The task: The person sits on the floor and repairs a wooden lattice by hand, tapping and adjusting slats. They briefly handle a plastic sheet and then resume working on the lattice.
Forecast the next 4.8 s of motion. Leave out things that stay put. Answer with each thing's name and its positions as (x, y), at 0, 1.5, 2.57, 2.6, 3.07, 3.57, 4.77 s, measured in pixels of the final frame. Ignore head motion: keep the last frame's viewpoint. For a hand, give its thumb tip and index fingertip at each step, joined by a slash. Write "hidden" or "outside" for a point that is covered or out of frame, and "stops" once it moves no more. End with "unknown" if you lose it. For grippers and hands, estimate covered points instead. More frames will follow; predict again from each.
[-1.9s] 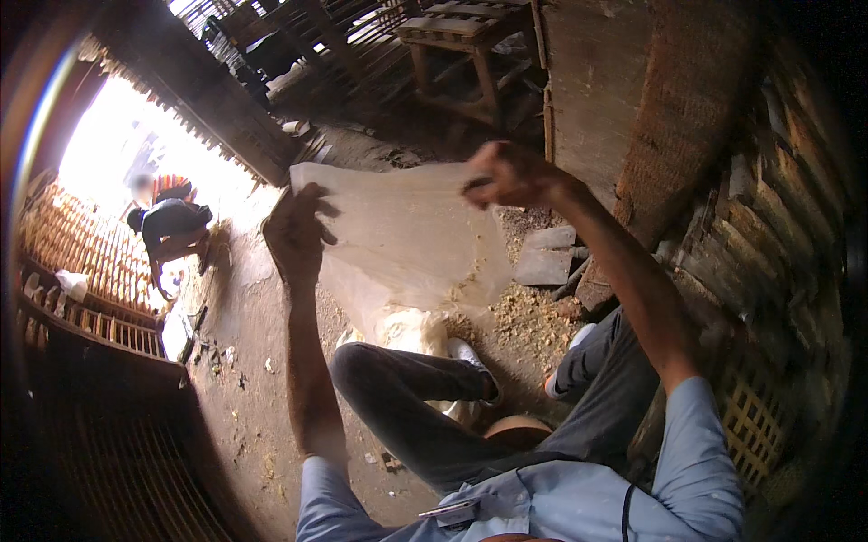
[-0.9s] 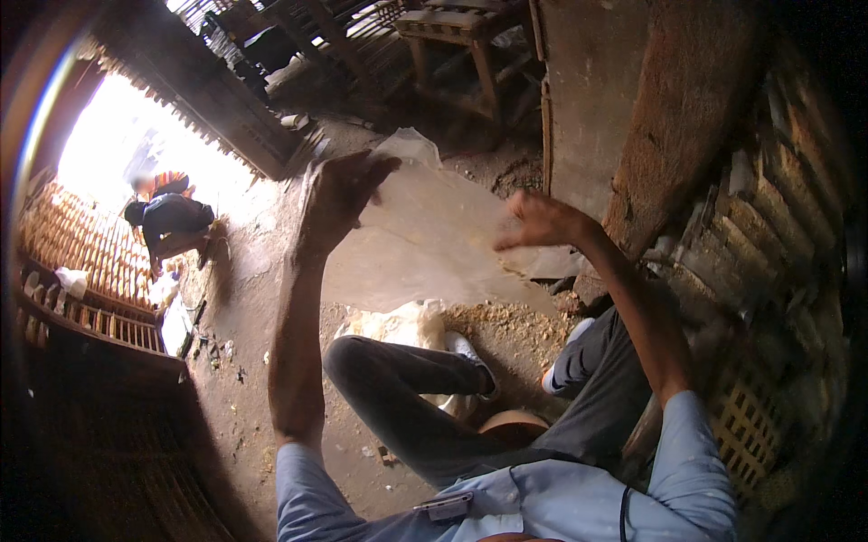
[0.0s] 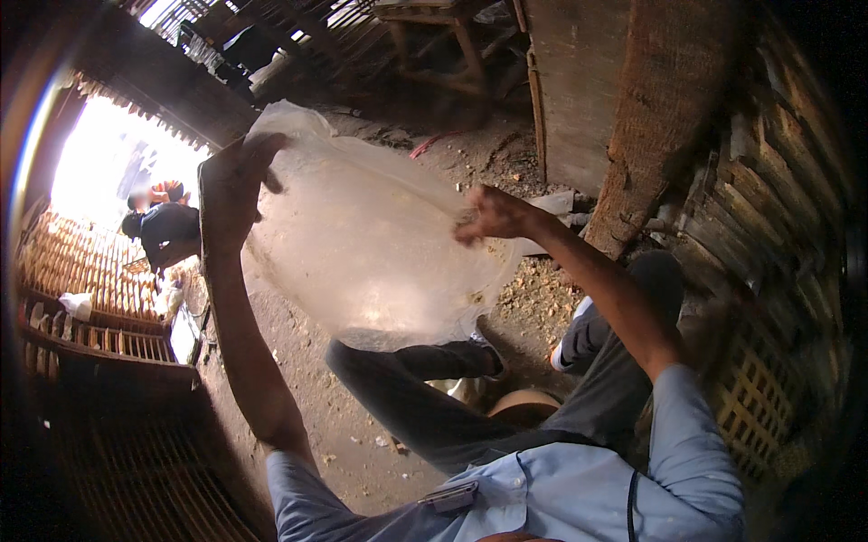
translucent plastic sheet: (373, 237) (460, 254) (474, 255) (471, 255) (427, 244) (378, 257) (429, 238)
left hand: (274, 140)/(283, 137) (432, 224)/(418, 226) (425, 206)/(424, 203) (423, 204)/(422, 200) (355, 192)/(362, 186) (312, 200)/(314, 202) (335, 215)/(336, 187)
right hand: (457, 242)/(466, 238) (487, 219)/(493, 205) (439, 210)/(449, 202) (439, 213)/(450, 206) (454, 214)/(463, 207) (494, 194)/(511, 177) (468, 149)/(459, 184)

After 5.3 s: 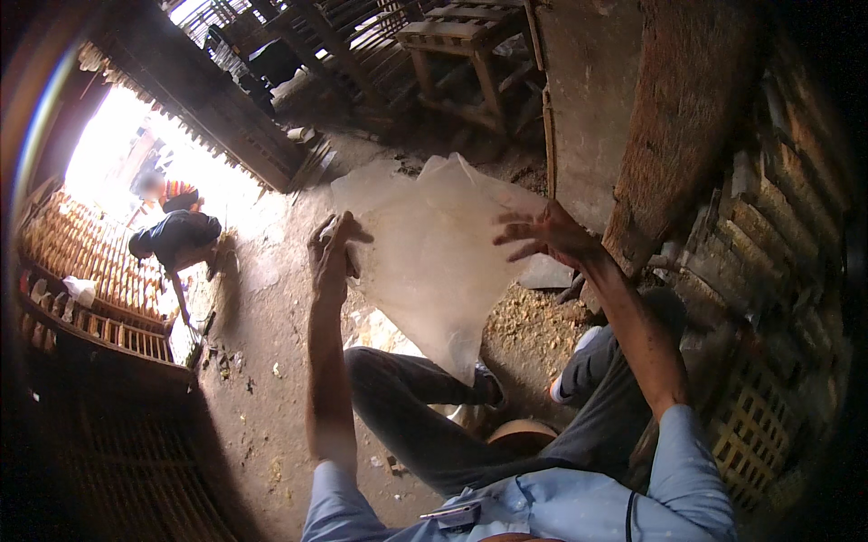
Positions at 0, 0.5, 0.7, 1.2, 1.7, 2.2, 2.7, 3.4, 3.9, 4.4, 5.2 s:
translucent plastic sheet: (434, 251) (460, 275) (468, 266) (473, 277) (450, 293) (421, 300) (426, 299) (465, 269) (437, 265) (464, 256) (430, 259)
left hand: (347, 211)/(358, 226) (402, 218)/(406, 207) (407, 271)/(417, 254) (408, 242)/(428, 248) (417, 260)/(420, 263) (424, 253)/(416, 259) (417, 252)/(413, 255) (374, 251)/(373, 250) (393, 210)/(389, 197) (419, 210)/(406, 177) (411, 212)/(400, 186)
right hand: (522, 205)/(502, 196) (435, 235)/(430, 214) (465, 198)/(453, 201) (459, 234)/(478, 228) (441, 254)/(443, 252) (444, 270)/(453, 260) (458, 274)/(472, 254) (511, 236)/(519, 230) (461, 232)/(469, 237) (467, 184)/(462, 175) (451, 197)/(448, 187)

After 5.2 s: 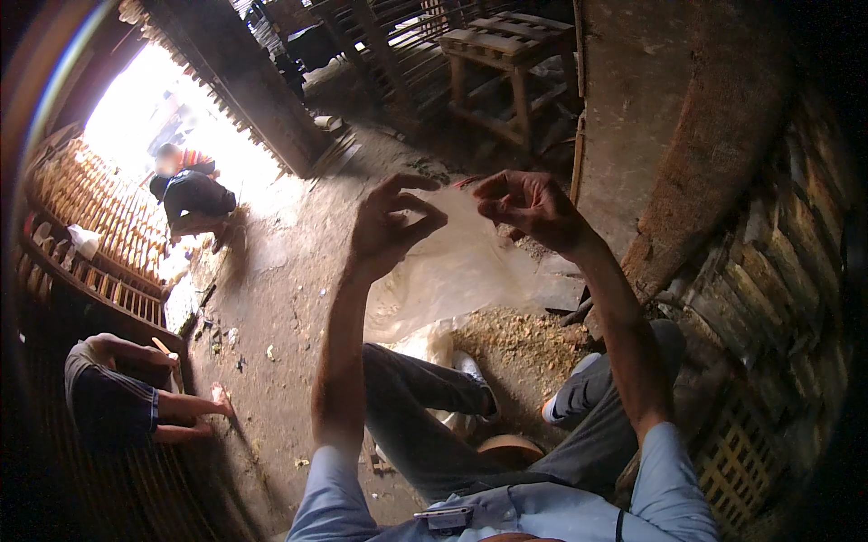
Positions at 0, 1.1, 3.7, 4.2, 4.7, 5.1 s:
translucent plastic sheet: (454, 264) (476, 261) (476, 288) (404, 265) (366, 279) (442, 243)
left hand: (442, 216)/(435, 189) (423, 248)/(404, 199) (388, 276)/(386, 283) (350, 236)/(352, 234) (340, 250)/(341, 239) (355, 234)/(354, 230)
right hand: (484, 207)/(479, 197) (479, 169)/(471, 165) (565, 256)/(565, 262) (515, 237)/(515, 217) (408, 271)/(414, 246) (537, 178)/(528, 168)

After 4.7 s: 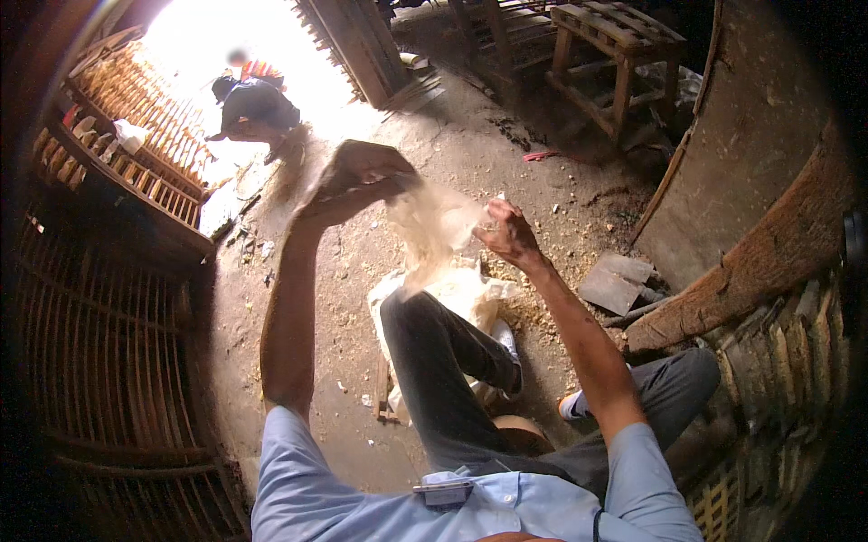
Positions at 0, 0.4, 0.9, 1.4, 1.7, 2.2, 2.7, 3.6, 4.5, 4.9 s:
translucent plastic sheet: (437, 228) (518, 212) (522, 301) (513, 250) (522, 274) (516, 291) (550, 273) (573, 230) (581, 241) (561, 226)
left hand: (425, 191)/(427, 180) (433, 178)/(433, 174) (453, 259)/(443, 253) (426, 272)/(423, 271) (440, 220)/(435, 224) (438, 258)/(430, 265) (532, 194)/(533, 169) (516, 200)/(521, 185) (522, 197)/(524, 190) (494, 193)/(489, 177)
right hand: (476, 230)/(488, 206) (623, 175)/(617, 163) (615, 279)/(611, 277) (584, 284)/(583, 285) (610, 245)/(608, 251) (593, 308)/(590, 307) (536, 229)/(542, 197) (652, 207)/(639, 200) (662, 199)/(647, 184) (653, 177)/(635, 165)

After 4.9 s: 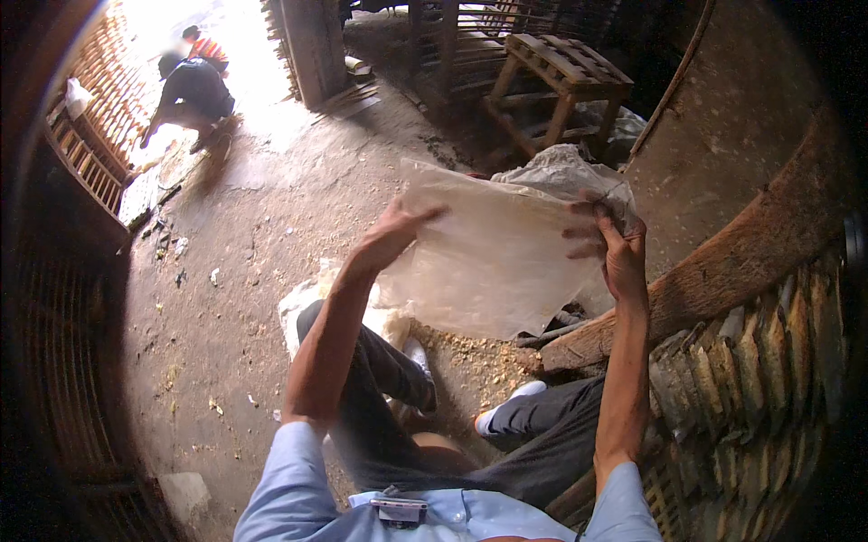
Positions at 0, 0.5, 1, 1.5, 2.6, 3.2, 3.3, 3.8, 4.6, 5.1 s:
translucent plastic sheet: (499, 247) (513, 232) (462, 303) (595, 189) (472, 301) (487, 281) (491, 281) (501, 247) (483, 241) (504, 271)
left hand: (432, 207)/(427, 190) (441, 234)/(441, 215) (439, 252)/(445, 222) (341, 77)/(344, 67) (412, 232)/(411, 220) (495, 225)/(489, 202) (516, 226)/(506, 209) (439, 198)/(448, 173) (456, 180)/(462, 188) (490, 201)/(491, 199)
right hand: (600, 209)/(584, 195) (607, 216)/(616, 215) (520, 263)/(517, 262) (648, 174)/(650, 161) (554, 316)/(557, 314) (518, 242)/(518, 233) (530, 227)/(523, 224) (589, 201)/(581, 200) (530, 199)/(537, 207) (538, 196)/(539, 204)

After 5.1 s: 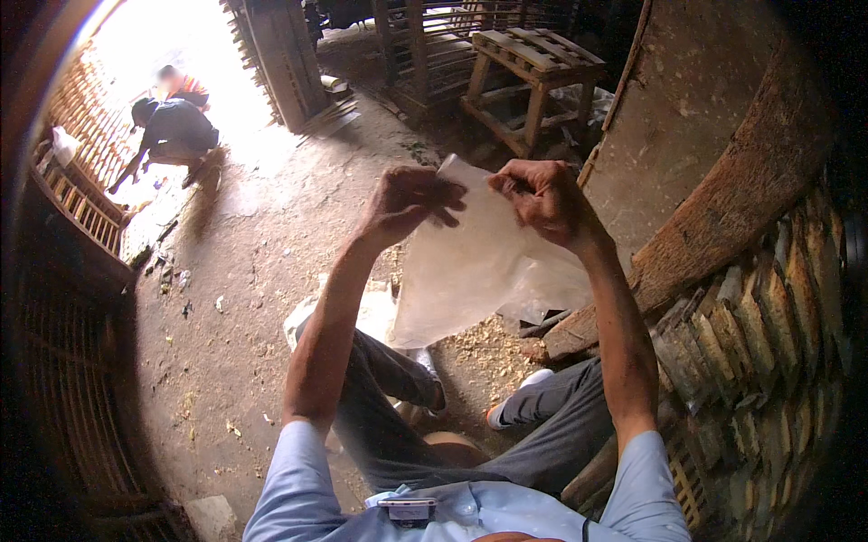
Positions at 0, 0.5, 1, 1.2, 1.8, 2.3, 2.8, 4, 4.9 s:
translucent plastic sheet: (475, 260) (471, 282) (437, 279) (435, 263) (469, 257) (683, 316) (692, 445) (639, 491) (656, 490)
left hand: (452, 196)/(455, 194) (470, 190)/(465, 192) (448, 191)/(446, 184) (400, 174)/(406, 166) (391, 245)/(390, 248) (441, 218)/(444, 205) (717, 332)/(732, 313) (622, 453)/(629, 444) (579, 504)/(583, 499)
right hand: (496, 183)/(500, 191) (485, 212)/(492, 210) (476, 210)/(489, 212) (556, 255)/(561, 233) (610, 168)/(594, 167) unknown

